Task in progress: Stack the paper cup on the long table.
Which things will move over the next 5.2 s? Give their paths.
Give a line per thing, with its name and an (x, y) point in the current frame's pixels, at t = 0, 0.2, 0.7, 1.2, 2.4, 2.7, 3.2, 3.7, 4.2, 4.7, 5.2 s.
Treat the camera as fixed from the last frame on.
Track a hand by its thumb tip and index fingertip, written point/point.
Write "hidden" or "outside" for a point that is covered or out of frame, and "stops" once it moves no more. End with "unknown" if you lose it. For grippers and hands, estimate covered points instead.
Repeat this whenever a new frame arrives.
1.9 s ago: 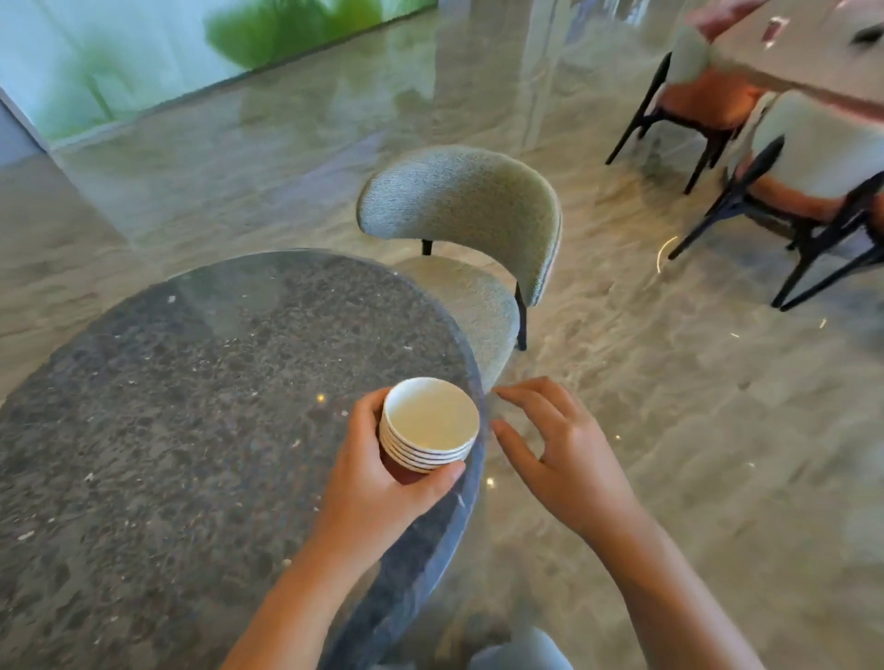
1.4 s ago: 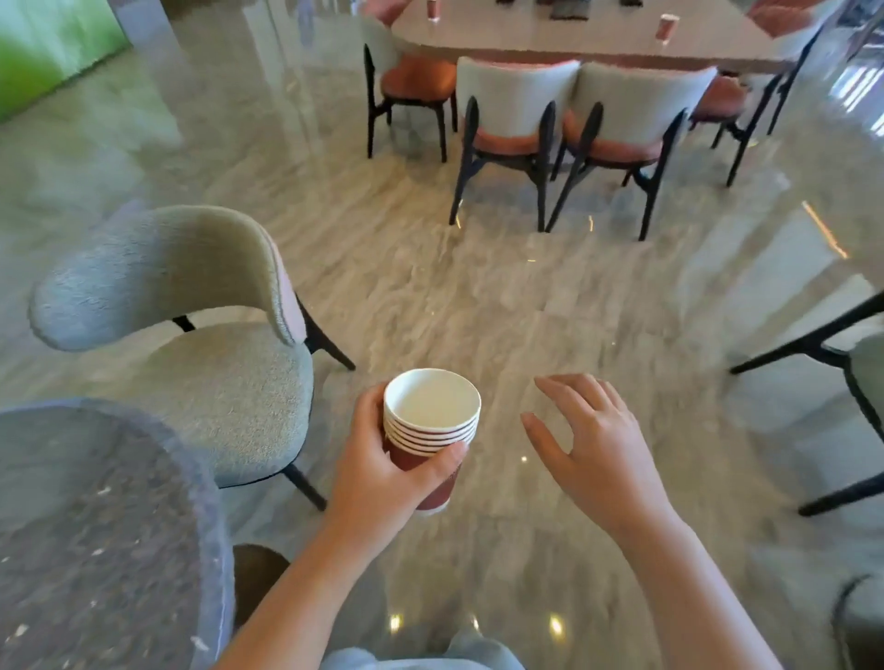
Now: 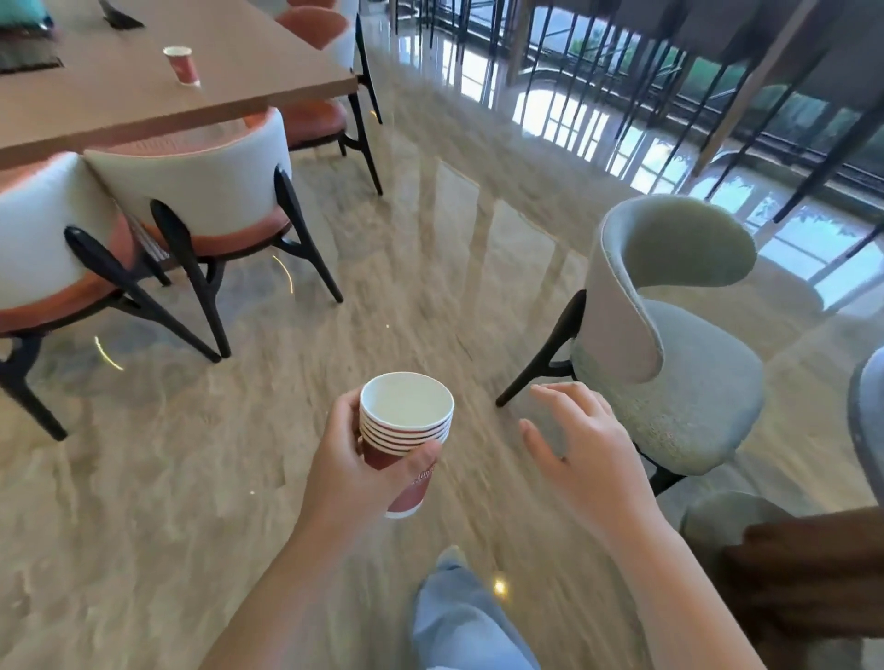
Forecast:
stack of red paper cups: (405, 439) (430, 282) (370, 157) (330, 83) (286, 8) outside (204, 5) (190, 22) (197, 29) (205, 21) (212, 4)
red paper cup: (181, 65) (181, 65) (181, 65) (181, 65) (181, 65) (181, 65) (181, 65) (181, 65) (189, 64) (191, 22) outside
left hand: (438, 456)/(391, 394) (460, 292)/(418, 252) (388, 162)/(363, 143) (342, 80)/(326, 79) (297, 4)/(276, 6) outside outside/(187, 7) (196, 10)/(172, 29) (205, 18)/(179, 35) (220, 23)/(193, 17) (228, 10)/outside
right hand: (525, 424)/(532, 391) (521, 295)/(527, 273) (435, 166)/(441, 156) (385, 97)/(389, 90) (316, 13)/(313, 10) outside (209, 12)/(203, 15) (178, 37)/(175, 41) (195, 45)/(189, 52) (198, 9)/(193, 7) outside

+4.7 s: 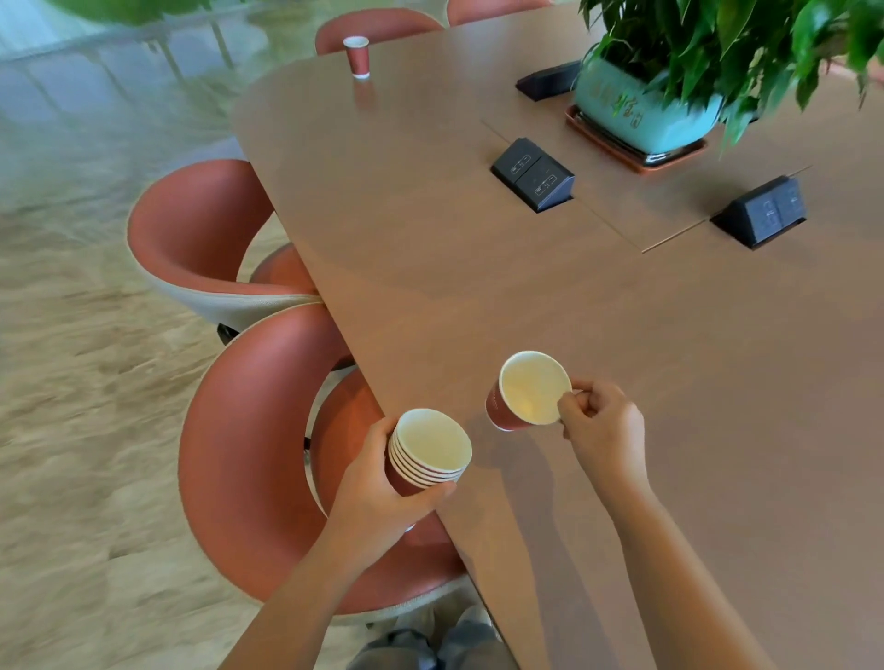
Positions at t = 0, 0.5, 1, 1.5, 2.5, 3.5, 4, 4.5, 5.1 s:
stack of red paper cups: (425, 455) (445, 476) (449, 517) (498, 539) outside outside outside outside outside
red paper cup: (528, 391) (517, 414) (498, 470) (506, 513) hidden hidden hidden hidden hidden
left hand: (456, 488)/(420, 424) (478, 519)/(453, 431) (499, 559)/(472, 457) (547, 603)/(503, 489) outside outside outside outside outside
right hand: (570, 398)/(559, 388) (573, 408)/(561, 404) (544, 450)/(534, 454) (539, 493)/(517, 482) (83, 547)/(79, 530) outside outside outside (54, 34)/(64, 30)

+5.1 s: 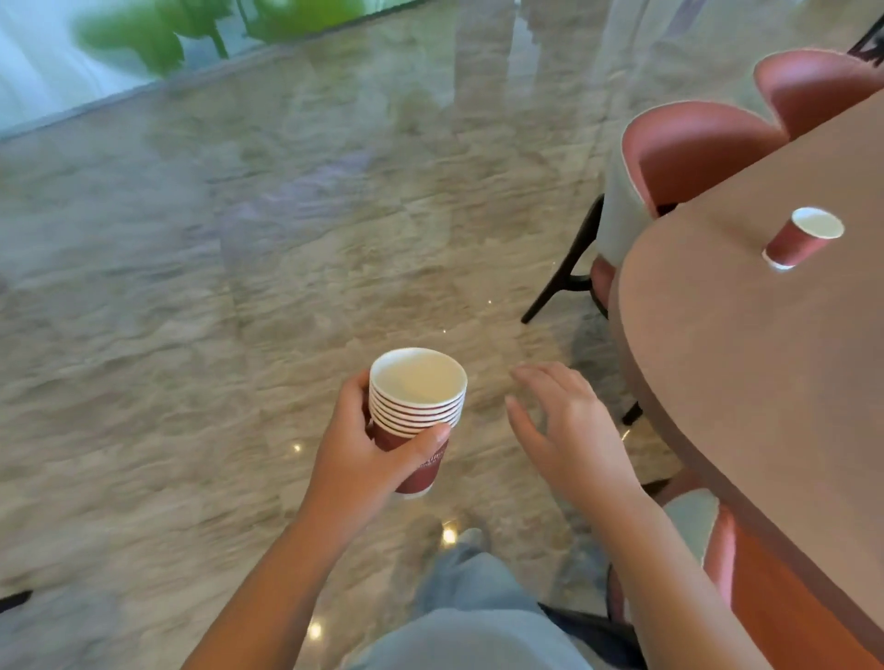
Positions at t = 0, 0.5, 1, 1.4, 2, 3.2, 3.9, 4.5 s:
stack of red paper cups: (416, 416) (524, 223) (580, 101) (687, 100) (775, 115) (821, 147) (845, 112) (840, 108)
red paper cup: (801, 238) (801, 238) (801, 238) (801, 238) (801, 238) outside (870, 128) (851, 116)
left hand: (444, 441)/(398, 375) (545, 229)/(518, 204) (584, 114)/(583, 92) (682, 122)/(700, 83) (764, 133)/(791, 105) (798, 158)/(844, 145) (828, 129)/outside (811, 133)/(867, 107)
right hand: (512, 402)/(511, 372) (615, 263)/(618, 252) (641, 147)/(643, 147) (766, 191)/(770, 183) (827, 227)/(832, 231) outside outside (838, 93)/(879, 111)

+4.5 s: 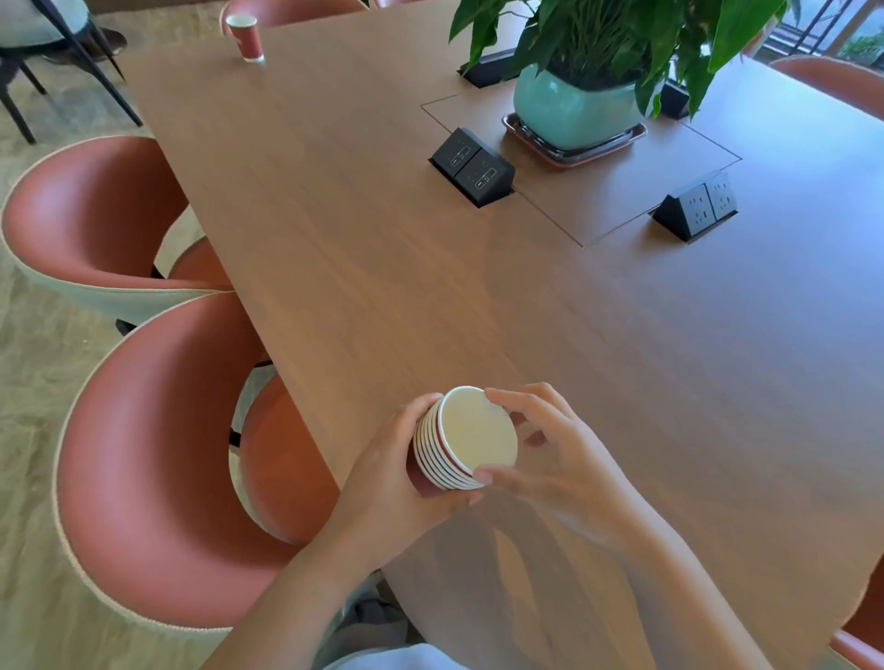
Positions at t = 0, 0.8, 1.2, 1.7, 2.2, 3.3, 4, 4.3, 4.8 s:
stack of red paper cups: (456, 442) (481, 485) (419, 524) outside outside outside outside outside outside
red paper cup: (475, 432) (499, 474) hidden hidden hidden hidden hidden hidden hidden
left hand: (486, 494)/(457, 398) (520, 543)/(472, 433) (473, 571)/(402, 491) outside outside outside outside outside outside
right hand: (472, 476)/(475, 392) (505, 529)/(489, 429) (495, 517)/(487, 469) (201, 626)/(188, 579) outside outside outside outside outside

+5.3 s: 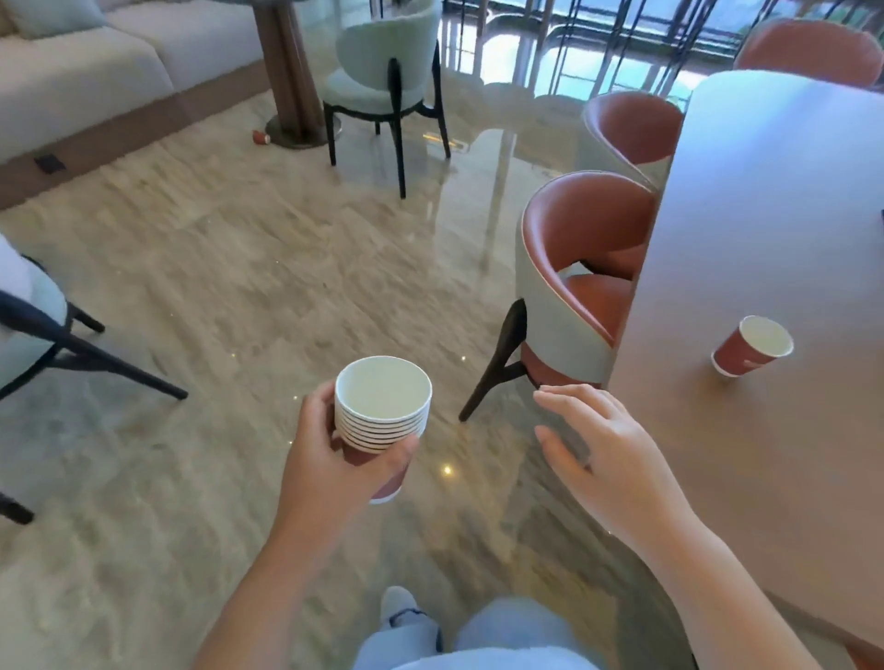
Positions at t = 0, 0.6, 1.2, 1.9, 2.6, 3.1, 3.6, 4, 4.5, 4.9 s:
stack of red paper cups: (380, 420) (568, 251) (697, 244) (694, 247) (709, 247) (698, 261) (698, 250) (708, 242) (696, 232) (609, 167)
red paper cup: (750, 347) (750, 347) (750, 347) (754, 345) (762, 323) (795, 271) (757, 254) (726, 254) (707, 250) hidden
left hand: (418, 452)/(365, 388) (586, 279)/(566, 231) (704, 267)/(706, 227) (699, 266)/(699, 236) (709, 273)/(725, 235) (686, 287)/(721, 246) (692, 282)/(730, 234) (710, 268)/(730, 231) (691, 267)/(717, 217) (615, 194)/(615, 152)
right hand: (540, 434)/(532, 400) (670, 300)/(679, 283) (768, 329)/(816, 328) (733, 326)/(801, 336) (756, 305)/(812, 315) (809, 262)/(853, 264) (760, 247)/(797, 240) (717, 245)/(750, 232) (697, 236)/(728, 221) (641, 189)/(659, 176)

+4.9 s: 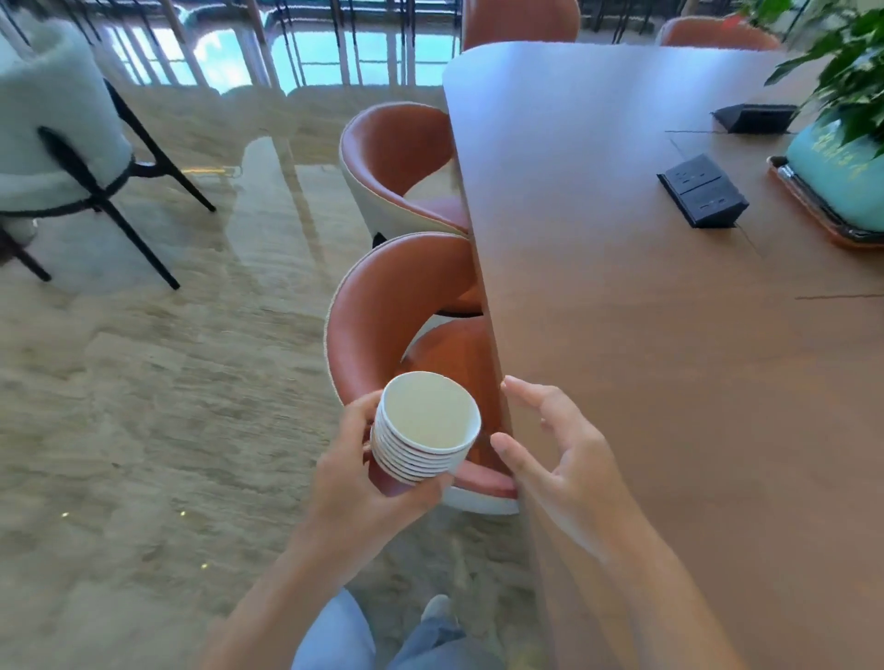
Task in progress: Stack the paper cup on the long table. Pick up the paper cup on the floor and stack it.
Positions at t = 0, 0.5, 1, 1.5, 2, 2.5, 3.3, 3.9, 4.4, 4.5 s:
stack of red paper cups: (421, 431) (90, 437) outside outside outside outside outside outside outside outside
left hand: (455, 490)/(417, 394) (142, 471)/(68, 414) outside outside outside outside outside outside outside outside
right hand: (487, 438)/(497, 377) (254, 396)/(250, 356) outside outside outside outside outside outside outside outside

